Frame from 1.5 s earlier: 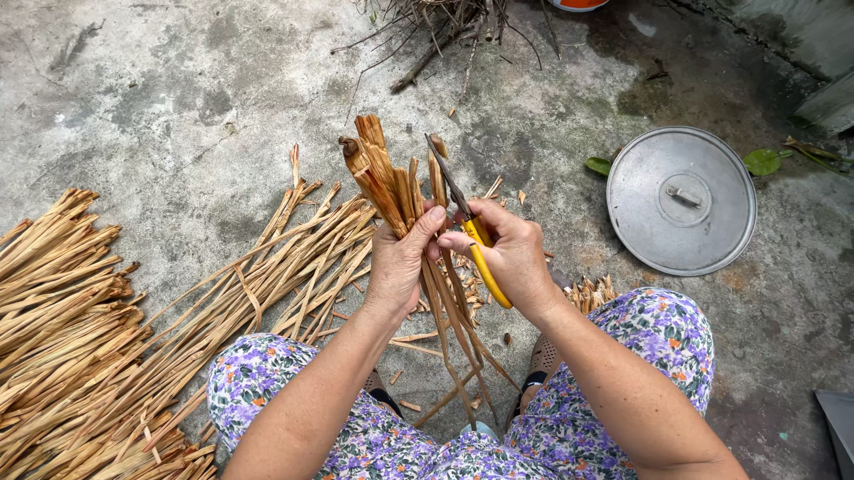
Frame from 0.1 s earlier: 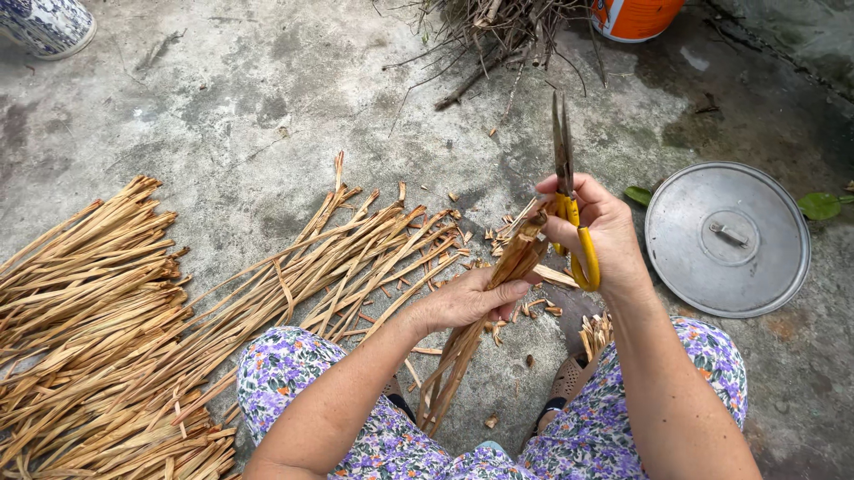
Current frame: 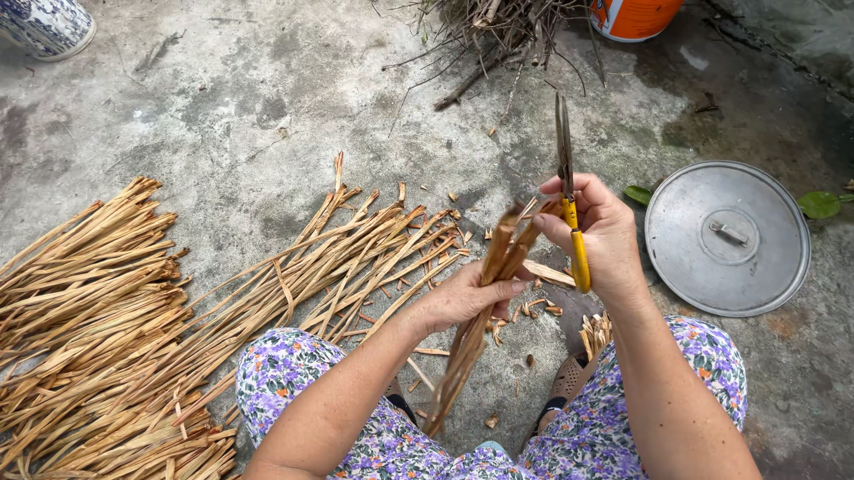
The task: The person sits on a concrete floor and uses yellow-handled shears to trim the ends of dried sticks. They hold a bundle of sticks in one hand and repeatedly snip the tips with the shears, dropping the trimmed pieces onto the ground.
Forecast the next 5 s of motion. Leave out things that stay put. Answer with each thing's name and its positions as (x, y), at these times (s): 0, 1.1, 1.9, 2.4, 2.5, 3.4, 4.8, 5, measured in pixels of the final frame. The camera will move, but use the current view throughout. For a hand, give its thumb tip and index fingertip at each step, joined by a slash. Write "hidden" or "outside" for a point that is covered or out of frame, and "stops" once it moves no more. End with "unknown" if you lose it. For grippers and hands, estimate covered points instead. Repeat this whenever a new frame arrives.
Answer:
yellow-handled shears: (568, 200) (559, 205) (523, 232) (495, 246) (494, 244) (522, 230) (521, 220) (497, 241)
bundle of dried sticks: (488, 287) (476, 262) (445, 250) (448, 250) (447, 250) (484, 261) (456, 257) (444, 250)
left hand: (523, 286)/(529, 280) (512, 255)/(499, 236) (462, 224)/(465, 215) (467, 227)/(465, 219) (465, 226)/(463, 220) (515, 257)/(502, 230) (476, 229)/(476, 227) (458, 220)/(456, 214)
right hand: (539, 219)/(547, 190) (527, 216)/(538, 200) (485, 255)/(512, 202) (459, 273)/(496, 217) (462, 270)/(495, 224) (491, 245)/(511, 212) (488, 249)/(510, 195) (470, 275)/(496, 210)

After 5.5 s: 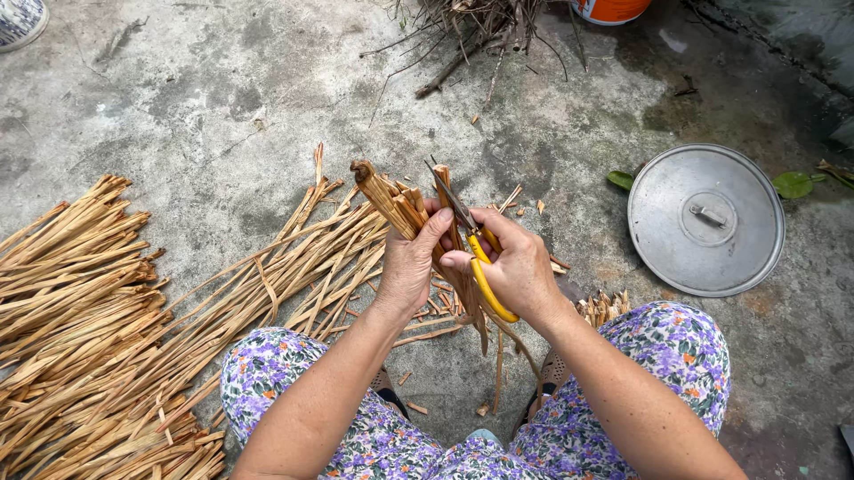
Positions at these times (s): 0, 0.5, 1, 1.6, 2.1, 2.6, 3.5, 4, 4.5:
yellow-handled shears: (472, 235) (499, 223) (533, 193) (533, 196) (530, 227) (518, 231) (515, 245) (517, 223) (474, 244)
bundle of dried sticks: (430, 243) (437, 243) (476, 259) (446, 250) (411, 243) (400, 241) (435, 262) (432, 254) (427, 237)
left hand: (444, 215)/(445, 211) (451, 213)/(458, 212) (500, 250)/(492, 240) (461, 228)/(461, 223) (439, 230)/(438, 216) (430, 226)/(429, 216) (461, 262)/(468, 249) (449, 239)/(453, 222) (445, 218)/(440, 210)
right hand: (445, 263)/(463, 216) (465, 238)/(481, 203) (498, 215)/(507, 186) (502, 221)/(511, 192) (510, 262)/(509, 204) (499, 252)/(498, 227) (483, 260)/(494, 223) (481, 248)/(498, 199) (446, 272)/(475, 213)

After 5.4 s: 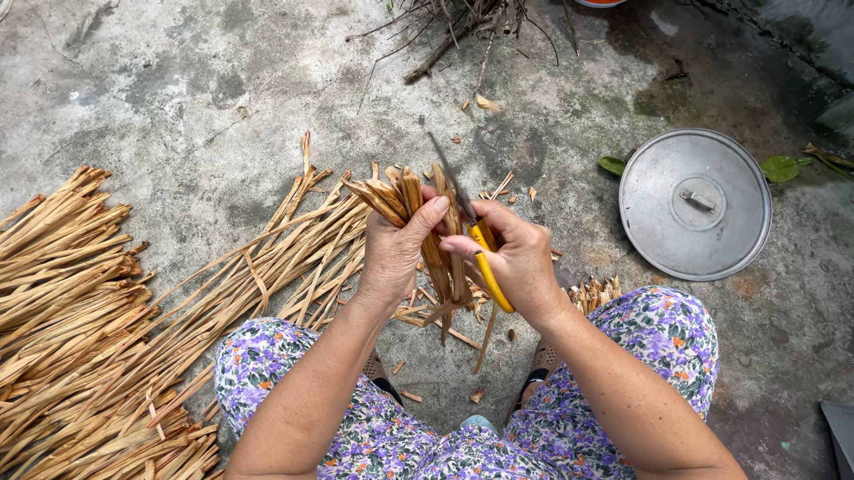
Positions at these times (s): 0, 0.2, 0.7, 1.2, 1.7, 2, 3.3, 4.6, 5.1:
yellow-handled shears: (474, 227) (493, 211) (498, 206) (469, 219) (465, 215) (495, 190) (564, 175) (532, 203) (557, 176)
bundle of dried sticks: (427, 233) (436, 234) (433, 232) (445, 233) (448, 234) (471, 220) (462, 231) (459, 279) (441, 245)
left hand: (439, 204)/(437, 197) (451, 210)/(453, 200) (448, 206)/(455, 195) (438, 227)/(449, 157) (463, 233)/(472, 192) (500, 275)/(449, 150) (488, 243)/(494, 208) (461, 310)/(489, 308) (471, 252)/(475, 228)
right hand: (447, 244)/(462, 212) (455, 230)/(472, 203) (459, 231)/(478, 190) (447, 246)/(461, 203) (451, 241)/(462, 196) (464, 212)/(484, 174) (524, 193)/(555, 153) (500, 243)/(508, 189) (521, 215)/(532, 164)

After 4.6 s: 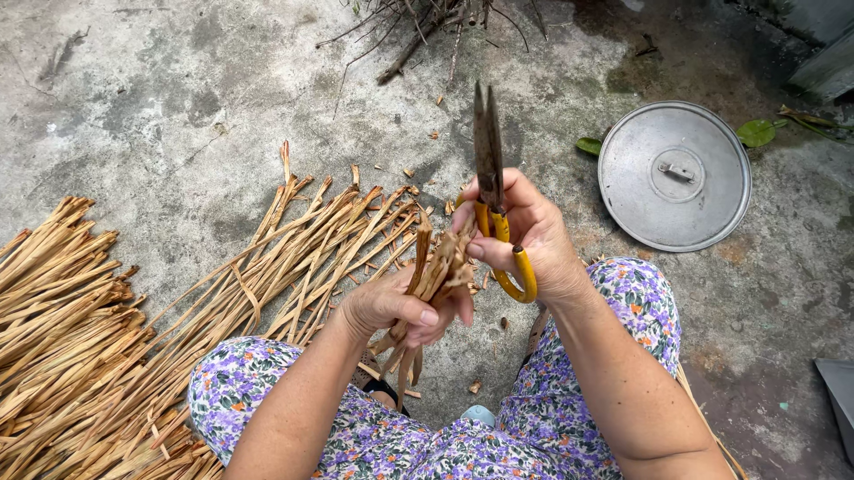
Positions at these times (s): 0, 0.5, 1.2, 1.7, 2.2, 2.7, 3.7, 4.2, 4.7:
yellow-handled shears: (495, 207) (518, 178) (513, 175) (462, 237) (457, 235) (491, 214) (525, 166) hidden hidden
bundle of dried sticks: (430, 287) (412, 254) (409, 249) (405, 245) (406, 244) (406, 245) (464, 226) (737, 231) hidden
left hand: (432, 318)/(464, 312) (443, 257)/(447, 233) (431, 238)/(431, 224) (415, 229)/(419, 218) (418, 232)/(422, 220) (417, 234)/(423, 221) (474, 245)/(437, 168) (447, 237)/(454, 186) (427, 251)/(430, 224)
right hand: (468, 248)/(471, 194) (485, 219)/(493, 167) (479, 207)/(494, 163) (432, 268)/(442, 204) (429, 266)/(442, 213) (447, 239)/(466, 197) (486, 185)/(511, 149) unknown

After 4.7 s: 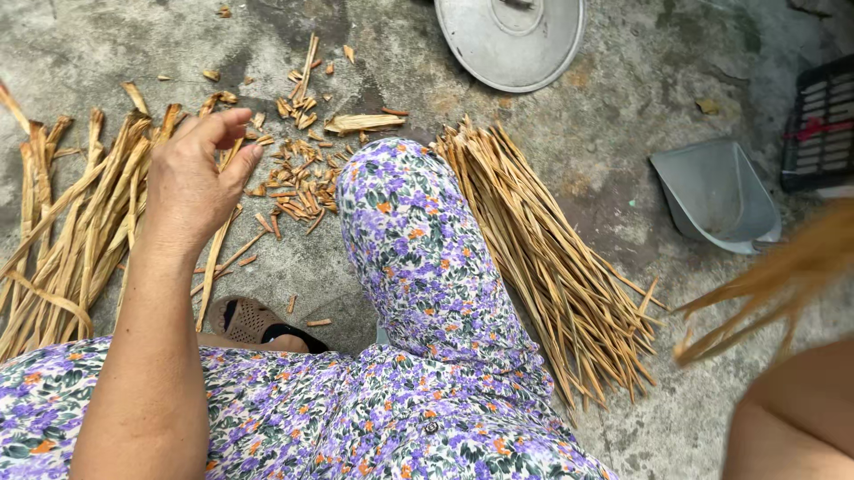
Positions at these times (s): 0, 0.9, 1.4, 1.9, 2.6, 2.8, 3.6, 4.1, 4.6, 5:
yellow-handled shears: hidden hidden hidden outside (282, 115) (296, 116) (289, 62) outside outside (335, 19)
bundle of dried sticks: hidden (163, 256) (216, 236) (120, 139) (249, 120) (240, 92) (196, 118) (230, 155) (247, 149) (123, 124)
left hand: (258, 152)/(246, 115) (169, 232)/(166, 234) (227, 228)/(205, 225) (144, 121)/(157, 124) (337, 194)/(335, 184) (313, 192)/(299, 145) (223, 104)/(232, 92) (273, 177)/(296, 161) (275, 147)/(295, 123) (159, 103)/(167, 78)

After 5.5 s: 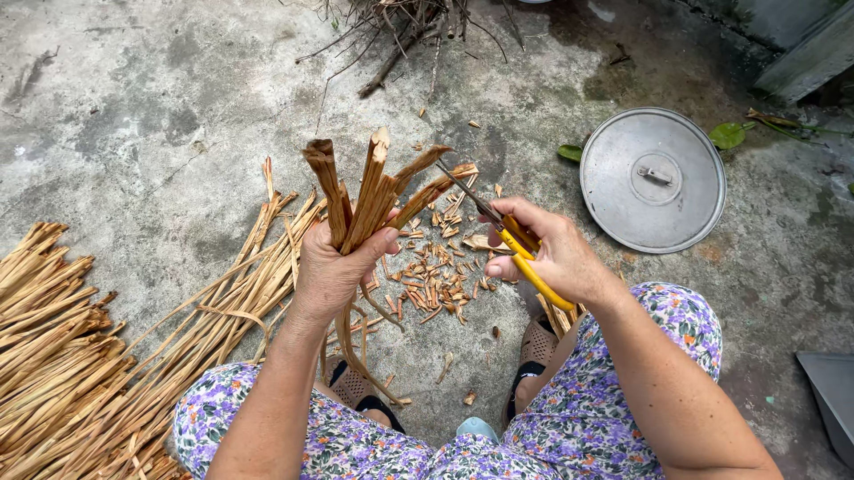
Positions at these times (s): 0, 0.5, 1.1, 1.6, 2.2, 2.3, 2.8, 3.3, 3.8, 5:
yellow-handled shears: (503, 229) (522, 219) (509, 231) (542, 211) (516, 197) (522, 197) (470, 236) (457, 244) (470, 232) (543, 173)
bundle of dried sticks: (355, 233) (354, 233) (382, 249) (388, 251) (426, 259) (426, 259) (396, 244) (402, 243) (402, 242) (433, 257)
left hand: (394, 234)/(394, 216) (389, 233)/(392, 222) (409, 242)/(422, 245) (413, 234)/(429, 230) (450, 246)/(462, 224) (447, 250)/(458, 229) (420, 232)/(415, 218) (428, 223)/(424, 214) (425, 226)/(424, 217) (449, 249)/(459, 235)
right hand: (487, 276)/(488, 218) (497, 256)/(502, 218) (488, 255)/(493, 224) (500, 228)/(515, 198) (483, 214)/(493, 183) (489, 215)/(496, 186) (442, 267)/(454, 205) (429, 277)/(443, 217) (447, 249)/(452, 229) (498, 203)/(513, 169)

